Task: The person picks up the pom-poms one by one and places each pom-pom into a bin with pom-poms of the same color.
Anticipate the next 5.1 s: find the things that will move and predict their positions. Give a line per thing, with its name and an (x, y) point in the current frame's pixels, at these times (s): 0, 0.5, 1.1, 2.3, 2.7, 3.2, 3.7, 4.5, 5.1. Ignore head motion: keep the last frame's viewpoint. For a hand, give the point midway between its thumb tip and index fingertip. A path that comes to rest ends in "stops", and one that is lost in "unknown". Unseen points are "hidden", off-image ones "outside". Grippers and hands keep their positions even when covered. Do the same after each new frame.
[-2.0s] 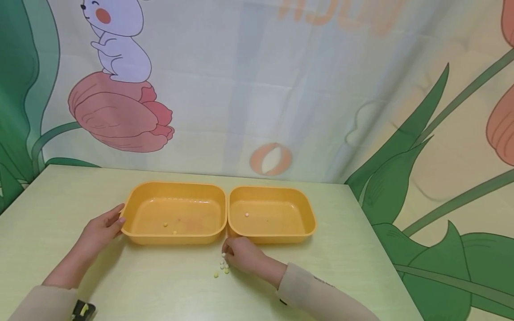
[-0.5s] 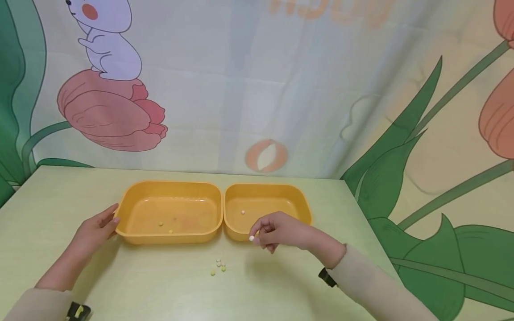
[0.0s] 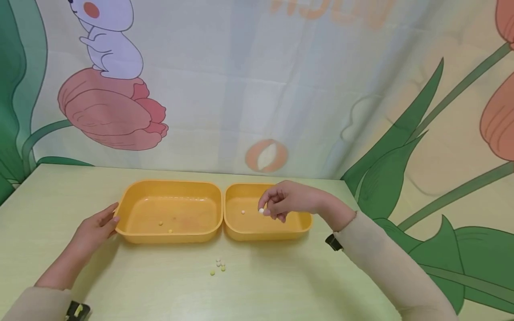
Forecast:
white pom-pom: (261, 210) (263, 183) (256, 189) (258, 210) (258, 213) stops
right hand: (263, 209) (265, 184) (258, 188) (258, 208) (258, 209) (260, 207) (265, 192) (254, 214) (234, 253)

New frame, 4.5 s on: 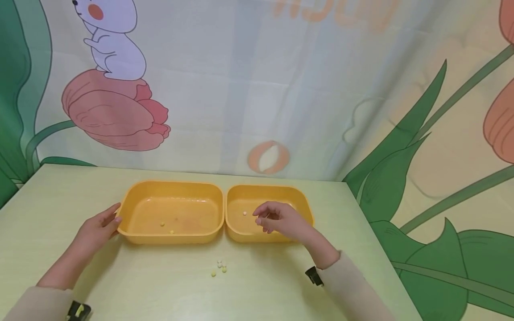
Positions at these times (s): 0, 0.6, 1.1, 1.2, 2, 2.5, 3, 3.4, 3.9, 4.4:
yellow pom-pom: (224, 269) (224, 269) (224, 269) (224, 269) (225, 267) (225, 237) (220, 206) (209, 191) (197, 182) (183, 181)
right hand: (256, 216) (236, 254) (230, 263) (229, 263) (229, 260) (227, 234) (223, 205) (215, 191) (204, 182) (190, 181)

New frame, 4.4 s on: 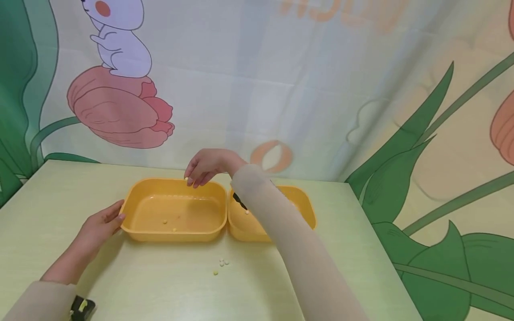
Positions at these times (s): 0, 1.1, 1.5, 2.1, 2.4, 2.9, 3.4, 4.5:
yellow pom-pom: (186, 179) (178, 199) (185, 204) stops
right hand: (193, 179) (186, 197) (193, 201) (192, 202) (193, 201) (188, 184) (194, 184) (226, 223)

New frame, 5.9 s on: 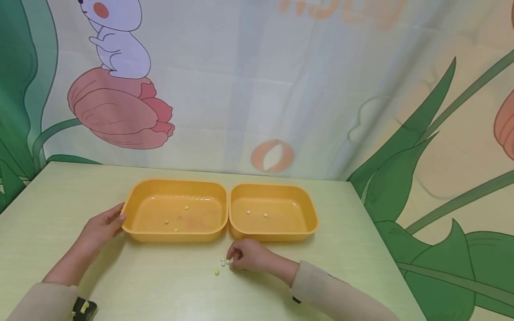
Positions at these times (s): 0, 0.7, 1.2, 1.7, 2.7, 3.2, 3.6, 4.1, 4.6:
white pom-pom: (227, 262) (234, 260) (249, 249) (261, 224) (268, 189) (261, 196) (259, 203) (257, 212) (258, 217)
right hand: (233, 256) (237, 256) (250, 245) (262, 222) (270, 188) (263, 193) (261, 200) (259, 209) (259, 214)

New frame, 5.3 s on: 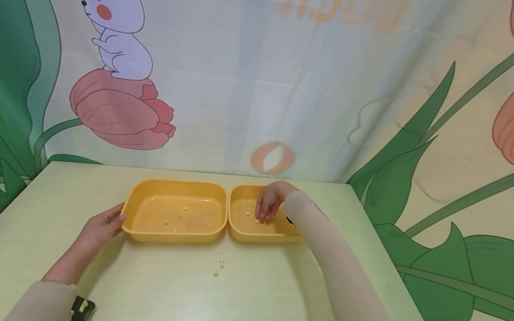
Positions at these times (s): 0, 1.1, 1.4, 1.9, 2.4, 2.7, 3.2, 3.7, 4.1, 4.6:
white pom-pom: (222, 265) (222, 265) (222, 265) (222, 265) (222, 265) (222, 265) (222, 271) (225, 269) (229, 266) (241, 249)
right hand: (260, 214) (262, 202) (253, 217) (239, 245) (229, 258) (227, 259) (226, 262) (230, 263) (235, 260) (243, 244)

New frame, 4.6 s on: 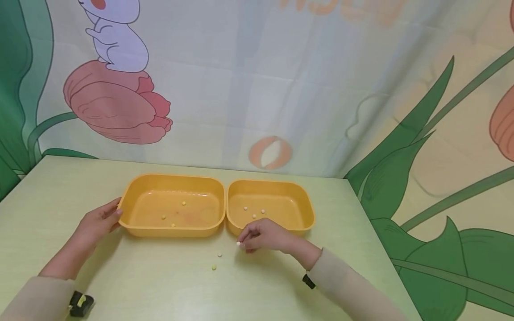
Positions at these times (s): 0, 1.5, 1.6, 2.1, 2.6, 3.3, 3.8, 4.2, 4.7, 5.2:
white pom-pom: (239, 243) (260, 171) (260, 171) (256, 175) (256, 187) (257, 199) (256, 203) stops
right hand: (241, 239) (262, 174) (262, 174) (259, 177) (259, 186) (259, 198) (259, 202) (260, 202) (260, 202) (264, 196)

